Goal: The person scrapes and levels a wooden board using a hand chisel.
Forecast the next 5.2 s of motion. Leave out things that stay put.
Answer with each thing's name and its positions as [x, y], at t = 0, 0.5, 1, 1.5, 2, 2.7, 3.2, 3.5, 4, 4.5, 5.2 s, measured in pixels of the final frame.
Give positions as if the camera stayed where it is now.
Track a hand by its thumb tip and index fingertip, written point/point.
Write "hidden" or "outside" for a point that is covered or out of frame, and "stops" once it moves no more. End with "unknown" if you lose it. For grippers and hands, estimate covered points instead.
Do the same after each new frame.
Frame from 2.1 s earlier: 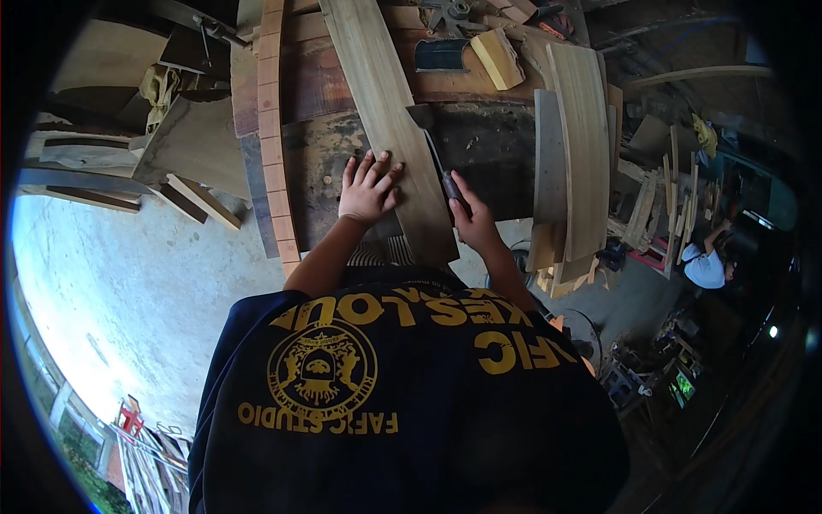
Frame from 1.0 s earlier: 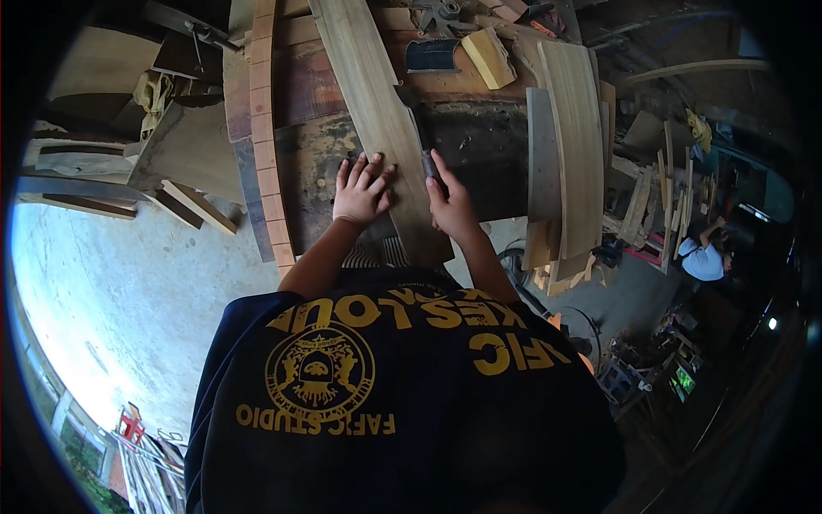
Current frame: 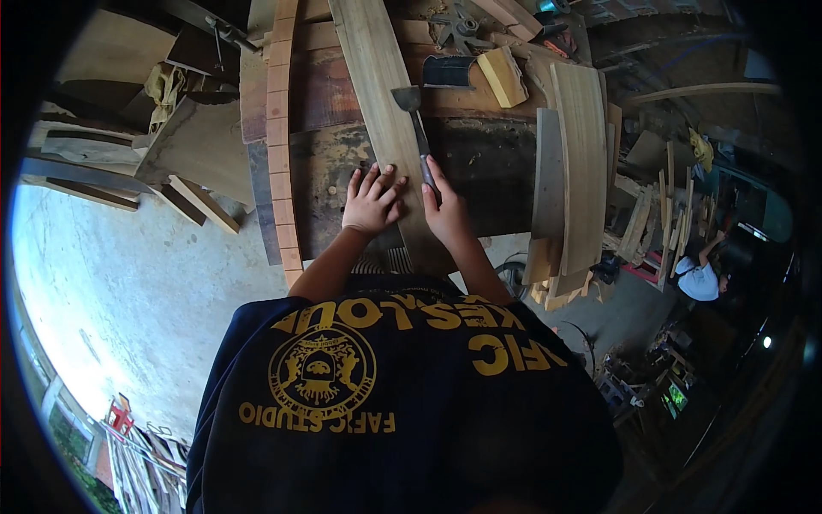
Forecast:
wide-blade hand chisel with wooden handle: [423, 144] [422, 122] [459, 259] [458, 277] [461, 275] [446, 269] [455, 243] [447, 173] [420, 106] [419, 102] [423, 112]
long pale wooden board: [389, 118] [393, 120] [392, 120] [392, 111] [390, 105] [389, 101] [386, 96] stops
left hand: [398, 203]/[403, 179] [398, 203]/[404, 179] [397, 202]/[403, 177] [422, 151]/[435, 134] [425, 171]/[435, 145] [399, 80]/[406, 57] [387, 106]/[364, 78] [384, 109]/[360, 85] unknown
right hand: [425, 187]/[431, 157] [432, 165]/[435, 137] [468, 298]/[476, 279] [476, 309]/[482, 286] [471, 311]/[476, 287] [455, 309]/[457, 304] [462, 281]/[470, 253] [457, 210]/[461, 180] [427, 149]/[431, 121] [426, 144]/[432, 117] [430, 152]/[437, 126]

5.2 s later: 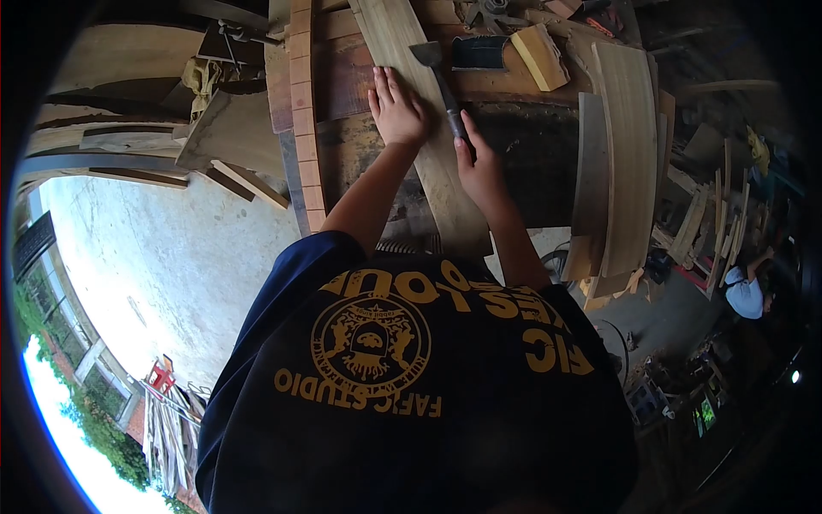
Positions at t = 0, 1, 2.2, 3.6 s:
wide-blade hand chisel with wooden handle: [448, 99] [445, 96] [439, 67] [456, 110]
long pale wooden board: [412, 80] [408, 76] [404, 65] [413, 87]
left hand: [413, 93]/[384, 68] [411, 85]/[383, 61] [410, 79]/[380, 51] [420, 113]/[392, 84]
right hand: [457, 141]/[464, 113] [450, 140]/[458, 111] [445, 112]/[453, 84] [466, 153]/[475, 125]

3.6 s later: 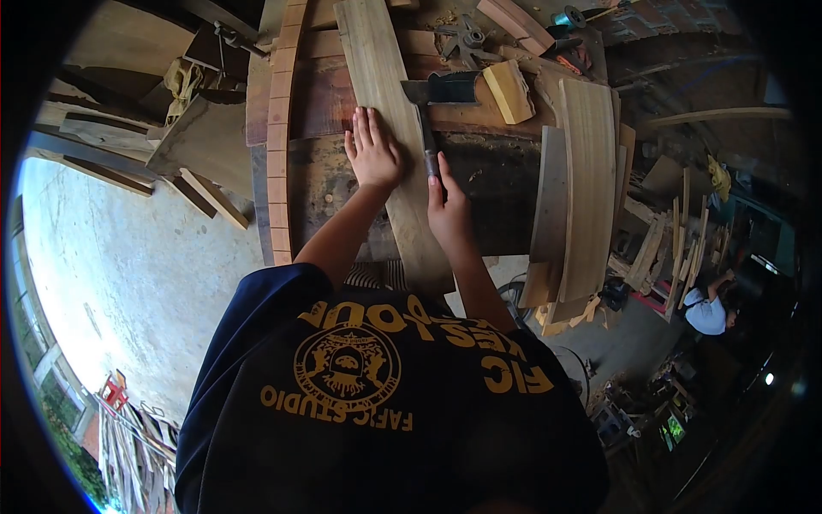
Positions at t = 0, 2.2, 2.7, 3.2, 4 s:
wide-blade hand chisel with wooden handle: [426, 137] [407, 124] [409, 124] [403, 119] [421, 202]
left hand: [390, 139]/[367, 108] [380, 138]/[355, 108] [377, 128]/[356, 98] [376, 130]/[356, 99] [373, 140]/[358, 115]
right hand: [433, 179]/[443, 152] [416, 161]/[423, 132] [417, 168]/[424, 140] [409, 160]/[417, 132] [429, 243]/[436, 213]

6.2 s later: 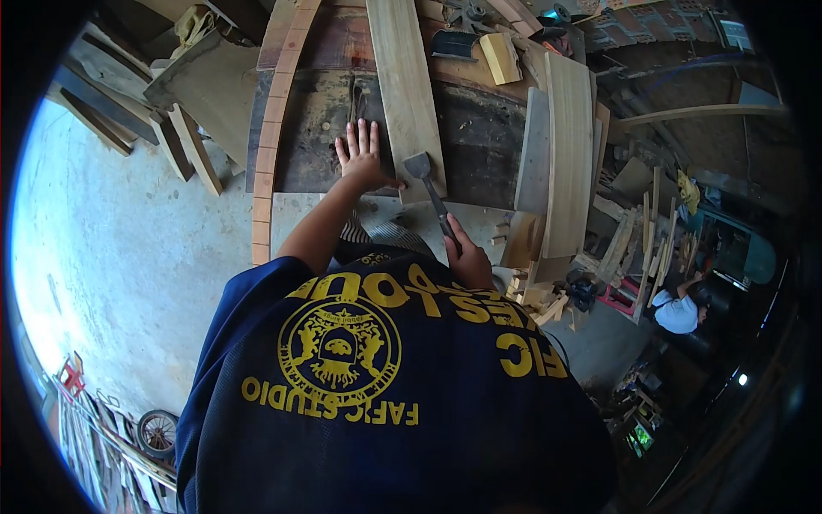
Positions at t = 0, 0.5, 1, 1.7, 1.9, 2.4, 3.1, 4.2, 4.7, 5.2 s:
wide-blade hand chisel with wooden handle: [439, 207] [438, 191] [459, 207] [464, 220] [464, 216] [466, 221] [444, 225] [468, 217] [461, 232] [461, 233]
long pale wooden board: [405, 68] [404, 71] [405, 94] [409, 117] [410, 127] [409, 123] [409, 121] [408, 108] [406, 98] [405, 92]
left hand: [400, 190]/[371, 122] [403, 172]/[383, 151] [402, 172]/[384, 153] [401, 170]/[384, 152] [401, 171]/[385, 152] [400, 171]/[384, 152] [400, 171]/[385, 151] [399, 172]/[384, 152] [400, 171]/[384, 151] [397, 137]/[375, 124]
right hand: [446, 239]/[452, 215] [450, 228]/[451, 198] [474, 240]/[472, 214] [476, 251]/[475, 226] [476, 248]/[474, 224] [481, 250]/[478, 230] [449, 260]/[458, 234] [481, 229]/[466, 240] [477, 243]/[461, 257] [459, 258]/[456, 263]

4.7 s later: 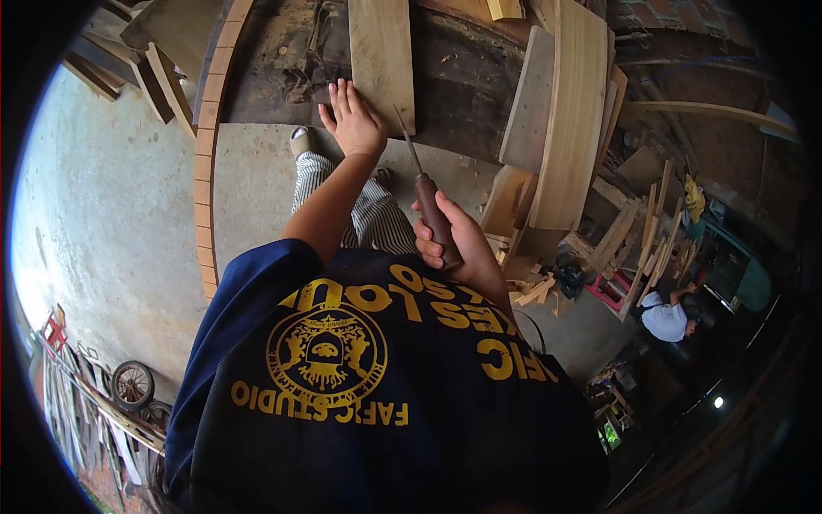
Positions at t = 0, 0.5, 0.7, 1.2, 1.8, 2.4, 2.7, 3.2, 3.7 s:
wide-blade hand chisel with wooden handle: [421, 175] [425, 180] [430, 185] [415, 179] [414, 182] [415, 181] [417, 180] [416, 185] [383, 134]
long pale wooden board: [379, 23] [379, 17] [380, 4] outside outside stops
left hand: [365, 104]/[348, 80] [364, 65]/[341, 51] [395, 94]/[388, 71] [389, 124]/[401, 101] [382, 125]/[399, 107] [411, 127]/[399, 106] [411, 127]/[404, 109] [411, 131]/[407, 110] [372, 97]/[334, 86]
right hand: [441, 192]/[417, 207] [419, 210]/[417, 217] [424, 213]/[419, 219] [413, 212]/[418, 215] [412, 214]/[417, 212] [410, 212]/[420, 212] [413, 210]/[422, 213] [413, 210]/[421, 214] [379, 168]/[386, 164]

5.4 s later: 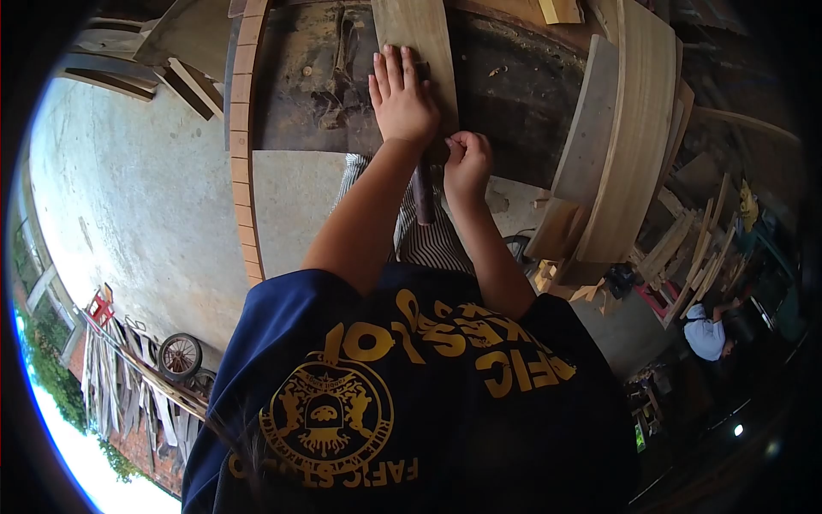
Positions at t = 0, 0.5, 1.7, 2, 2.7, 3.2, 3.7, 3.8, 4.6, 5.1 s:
wide-blade hand chisel with wooden handle: hidden hidden [420, 162] hidden hidden hidden [420, 161] [421, 160] [448, 166] [460, 192]
right hand: [452, 140]/[456, 141] [456, 137]/[453, 133] [448, 132]/[450, 126] [447, 139]/[446, 138] [447, 133]/[448, 128] [463, 129]/[465, 128] [450, 140]/[471, 120] [447, 132]/[467, 116] [449, 217]/[462, 184] [456, 245]/[465, 215]

